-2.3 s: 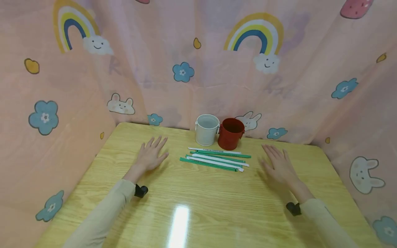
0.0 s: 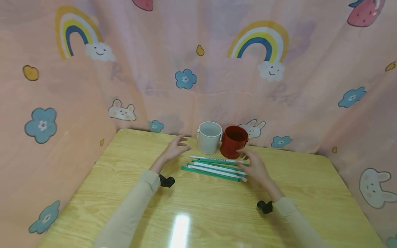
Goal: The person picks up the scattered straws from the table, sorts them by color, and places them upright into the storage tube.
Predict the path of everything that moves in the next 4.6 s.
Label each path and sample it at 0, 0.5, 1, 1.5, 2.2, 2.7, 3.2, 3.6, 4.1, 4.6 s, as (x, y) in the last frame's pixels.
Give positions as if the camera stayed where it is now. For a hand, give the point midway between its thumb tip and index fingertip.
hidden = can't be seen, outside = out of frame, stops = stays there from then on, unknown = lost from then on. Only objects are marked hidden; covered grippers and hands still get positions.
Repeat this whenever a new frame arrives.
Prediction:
white wrapped straw: (216, 160) (216, 160) (216, 160) (216, 160) (218, 162) (220, 163) (222, 163) (225, 162) (232, 158) (233, 149)
left hand: (195, 140) (200, 135) (205, 134) (208, 134) stops
right hand: (242, 157) (234, 156) (227, 155) (223, 158) (222, 161) (224, 161) (225, 161) (227, 160) (234, 158) (236, 149)

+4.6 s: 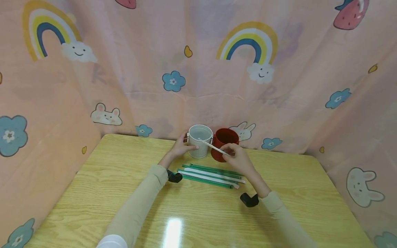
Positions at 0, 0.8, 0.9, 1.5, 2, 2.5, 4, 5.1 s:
white wrapped straw: (224, 153) (220, 136) (219, 132) (222, 117) (218, 117) (214, 124) (212, 130) (212, 130)
right hand: (227, 153) (223, 134) (223, 131) (227, 115) (223, 118) (220, 123) (222, 127) (218, 152)

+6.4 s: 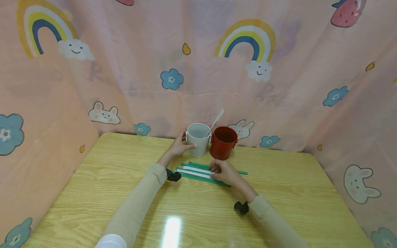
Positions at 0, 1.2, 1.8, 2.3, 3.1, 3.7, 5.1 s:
white wrapped straw: (212, 173) (212, 174) (216, 170) (218, 159) (215, 135) (220, 120) (208, 130)
right hand: (215, 171) (215, 173) (218, 169) (221, 158) (220, 136) (226, 122) (218, 128)

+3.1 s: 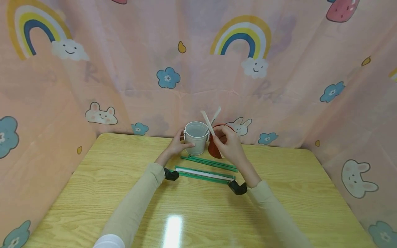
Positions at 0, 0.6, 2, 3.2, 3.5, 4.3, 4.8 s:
white wrapped straw: (213, 134) (218, 118) (206, 128) (209, 125) stops
right hand: (218, 134) (223, 120) (215, 127) (214, 141) (214, 149) (209, 171) (208, 174)

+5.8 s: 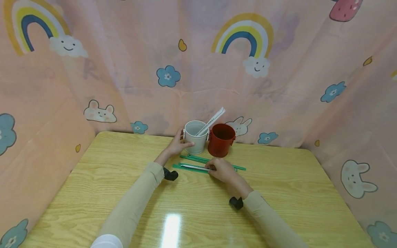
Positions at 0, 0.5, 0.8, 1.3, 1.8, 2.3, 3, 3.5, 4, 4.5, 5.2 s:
white wrapped straw: (210, 170) (212, 165) (214, 161) (215, 152) (213, 140) (215, 126) (215, 117) (211, 122) (211, 122) (209, 124) (209, 124)
right hand: (213, 169) (215, 165) (216, 161) (218, 152) (217, 141) (219, 128) (220, 116) (218, 121) (218, 122) (216, 124) (218, 127)

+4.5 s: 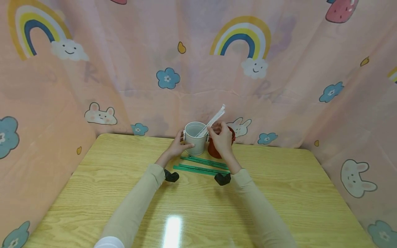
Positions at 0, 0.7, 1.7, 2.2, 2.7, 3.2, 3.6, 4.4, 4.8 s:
left hand: (196, 136) (195, 135) (190, 143) (198, 152) (207, 158) (212, 164) (212, 165) stops
right hand: (216, 125) (217, 128) (229, 132) (233, 132) (232, 133) (229, 134) (228, 135) unknown

